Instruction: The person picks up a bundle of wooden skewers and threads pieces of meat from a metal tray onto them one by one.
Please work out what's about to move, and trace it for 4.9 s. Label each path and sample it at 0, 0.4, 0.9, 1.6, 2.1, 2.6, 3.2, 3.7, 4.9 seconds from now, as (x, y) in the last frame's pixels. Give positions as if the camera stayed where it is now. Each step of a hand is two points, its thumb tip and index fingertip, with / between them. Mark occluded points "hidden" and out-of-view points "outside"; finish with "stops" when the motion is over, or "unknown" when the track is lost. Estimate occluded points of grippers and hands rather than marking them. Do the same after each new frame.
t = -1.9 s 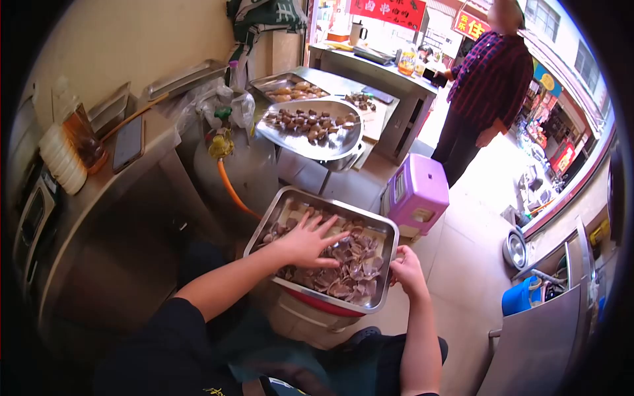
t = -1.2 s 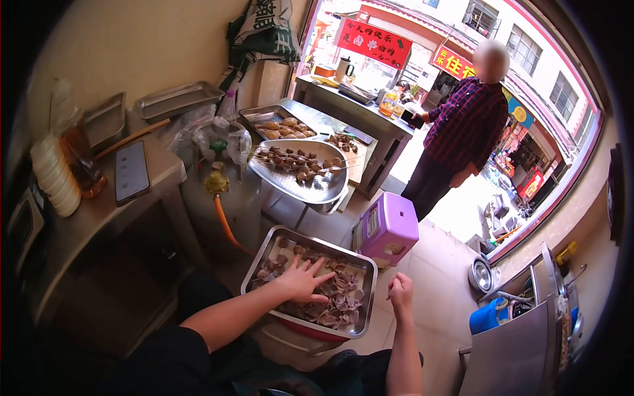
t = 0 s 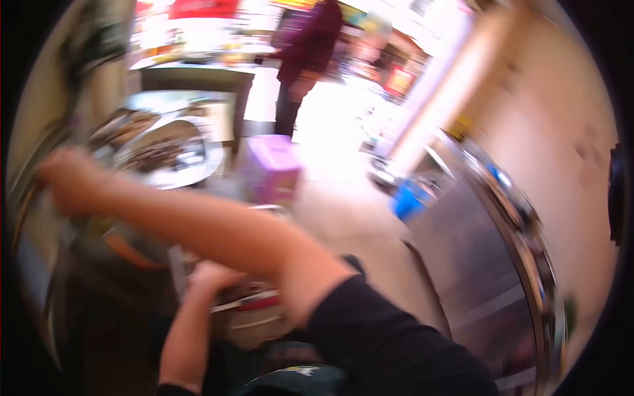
left hand: (254, 274)/(243, 256) (250, 276)/(245, 242) (247, 270)/(243, 242) stops
right hand: (64, 190)/(55, 189) (224, 139)/(218, 130) (271, 138)/(269, 127) (230, 123)/(228, 115) (229, 123)/(227, 116) (229, 126)/(226, 120) (229, 125)/(225, 119) (237, 122)/(235, 115) (232, 123)/(229, 116)

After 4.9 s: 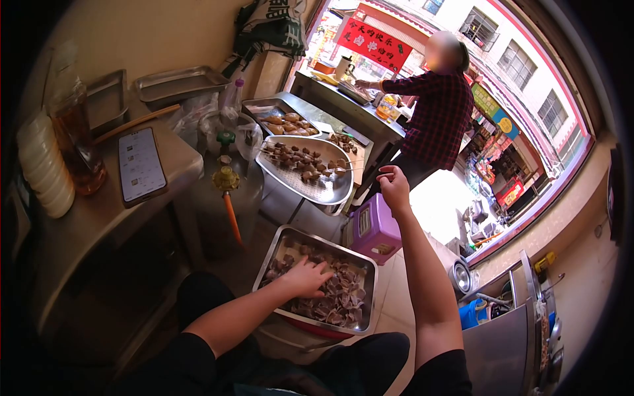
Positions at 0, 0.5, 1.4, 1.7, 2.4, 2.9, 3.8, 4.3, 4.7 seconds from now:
bundle of wooden skewers: hidden hidden hidden (386, 129) (421, 194) (410, 212) (400, 281) (395, 286) (387, 277)
right hand: (384, 178)/(383, 170) (390, 172)/(389, 166) (393, 150)/(405, 123) (378, 128)/(382, 132) (428, 182)/(426, 190) (407, 208)/(406, 213) (408, 302)/(408, 306) (390, 315)/(387, 315) (385, 304)/(381, 306)

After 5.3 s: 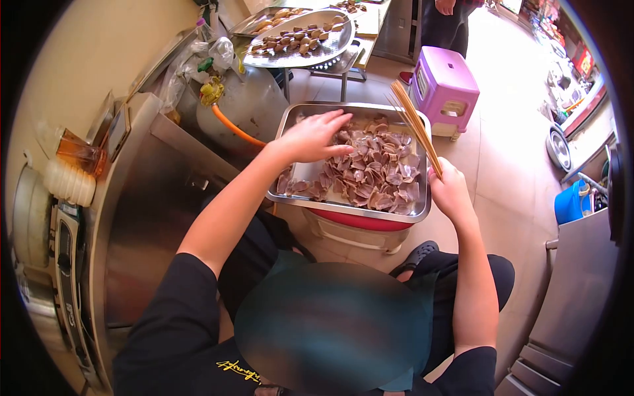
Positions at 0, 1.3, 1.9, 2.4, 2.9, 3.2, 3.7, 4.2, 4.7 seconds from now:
bundle of wooden skewers: (419, 131) (430, 121) (424, 132) (407, 138) (384, 139) (376, 147) (378, 155) (384, 157) (381, 161)
slice of brown meat: hidden hidden hidden (343, 135) (336, 126) (333, 123) (330, 116) (322, 108) (325, 107)
left hand: (350, 152)/(349, 114) (372, 145)/(377, 133) (366, 135)/(369, 129) (342, 137)/(347, 132) (337, 133)/(338, 127) (335, 129)/(335, 123) (329, 120)/(332, 115) (322, 112)/(325, 106) (321, 110)/(322, 102)
right hand: (434, 169)/(435, 170) (448, 166)/(447, 164) (438, 169)/(443, 168) (422, 180)/(423, 171) (378, 197)/(375, 178) (373, 203)/(369, 188) (370, 210)/(366, 193) (363, 221)/(366, 207) (358, 225)/(362, 212)

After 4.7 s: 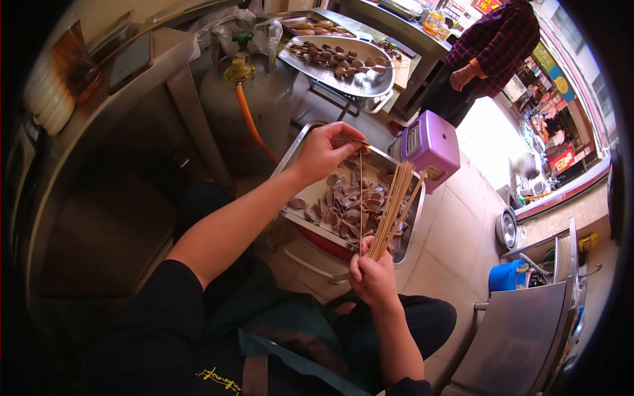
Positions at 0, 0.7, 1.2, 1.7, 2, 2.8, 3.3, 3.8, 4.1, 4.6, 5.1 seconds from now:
bundle of wooden skewers: (394, 211) (392, 212) (396, 212) (393, 207) (378, 207) (392, 199) (401, 203) (425, 180) (431, 177) (453, 190) (435, 197)
single wooden skewer: (361, 201) (363, 202) (366, 206) (365, 202) (363, 202) (370, 195) (370, 193) (396, 164) (405, 160) (426, 169) (406, 176)
slice of brown meat: (362, 145) (365, 149) (371, 159) (370, 152) (365, 152) (372, 152) (374, 144) (394, 178) (398, 194) (416, 205) (399, 217)
left hand: (358, 145)/(361, 139) (364, 148)/(367, 144) (369, 158)/(373, 154) (368, 146)/(370, 143) (363, 142)/(367, 143) (371, 142)/(374, 145) (371, 135)/(375, 135) (394, 171)/(394, 172) (399, 188)/(398, 187) (370, 200)/(369, 194) (364, 171)/(365, 167)
right hand: (357, 259)/(364, 248) (357, 257)/(365, 247) (360, 257)/(367, 247) (362, 254)/(367, 240) (367, 254)/(365, 246) (369, 245)/(368, 238) (364, 245)/(359, 248) (382, 216)/(379, 218) (391, 204)/(388, 205) (411, 219)/(409, 217) (393, 234)/(391, 231)

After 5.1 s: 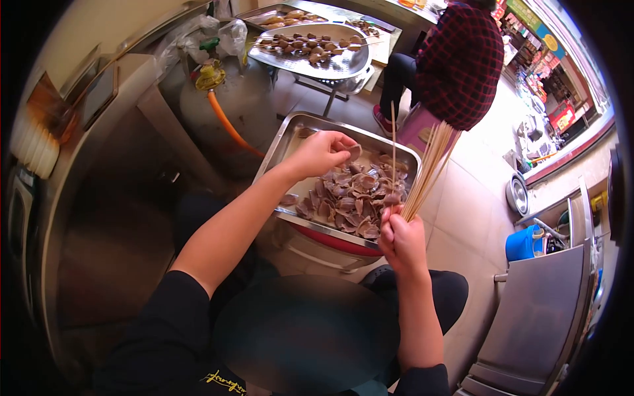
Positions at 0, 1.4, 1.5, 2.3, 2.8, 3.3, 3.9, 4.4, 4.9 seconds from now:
bundle of wooden skewers: (429, 173) (381, 190) stops
single wooden skewer: (394, 155) (343, 177) stops
slice of brown meat: (392, 200) (347, 224) stops
slice of brown meat: (353, 152) (334, 114) (334, 114) (342, 128) (335, 125) (330, 123) (330, 121) (336, 122) (336, 122)
left hand: (350, 156)/(351, 152) (334, 121)/(338, 116) (333, 121)/(337, 115) (342, 129)/(343, 123) (335, 116)/(337, 115) (324, 112)/(329, 114) (322, 113)/(329, 112) (329, 114)/(335, 116) (329, 112)/(335, 115)
right hand: (388, 219)/(386, 216) (346, 240)/(344, 242) unknown

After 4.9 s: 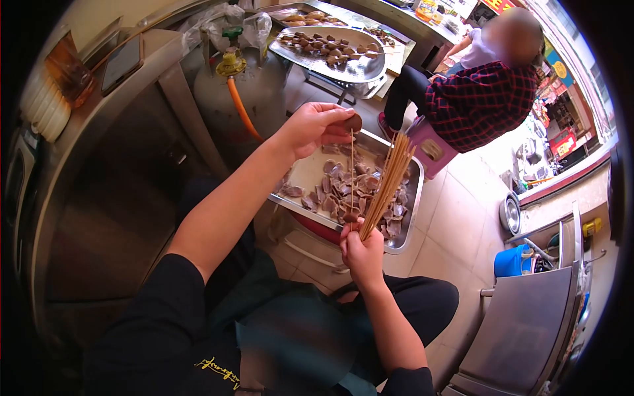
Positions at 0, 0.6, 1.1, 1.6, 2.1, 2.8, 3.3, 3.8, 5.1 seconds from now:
bundle of wooden skewers: (387, 188) (402, 180) (422, 176) (449, 187) (434, 188) (428, 189) (389, 197) stops
single wooden skewer: (353, 176) (369, 157) (394, 157) (425, 165) (406, 166) (398, 168) (356, 178) stops
slice of brown meat: (351, 218) (361, 209) (386, 197) (413, 205) (398, 209) (392, 211) (354, 223) stops
slice of brown meat: (353, 123) (370, 145) (393, 173) (421, 181) (405, 184) (396, 187) (356, 200) stops
slice of brown meat: hidden hidden hidden hidden hidden (355, 155) (357, 124) stops
left hand: (348, 112)/(352, 115) (370, 138)/(371, 142) (383, 162)/(382, 167) (351, 177)/(349, 169) (337, 159)/(337, 155) (349, 152)/(350, 147) (356, 126)/(357, 122) (359, 130)/(357, 124) (358, 121)/(360, 126)
right hand: (350, 230)/(345, 232) (359, 222)/(355, 222) (381, 212)/(380, 211) (408, 219)/(407, 216) (392, 224)/(391, 223) (386, 229)/(384, 226) (350, 239)/(349, 236) stops

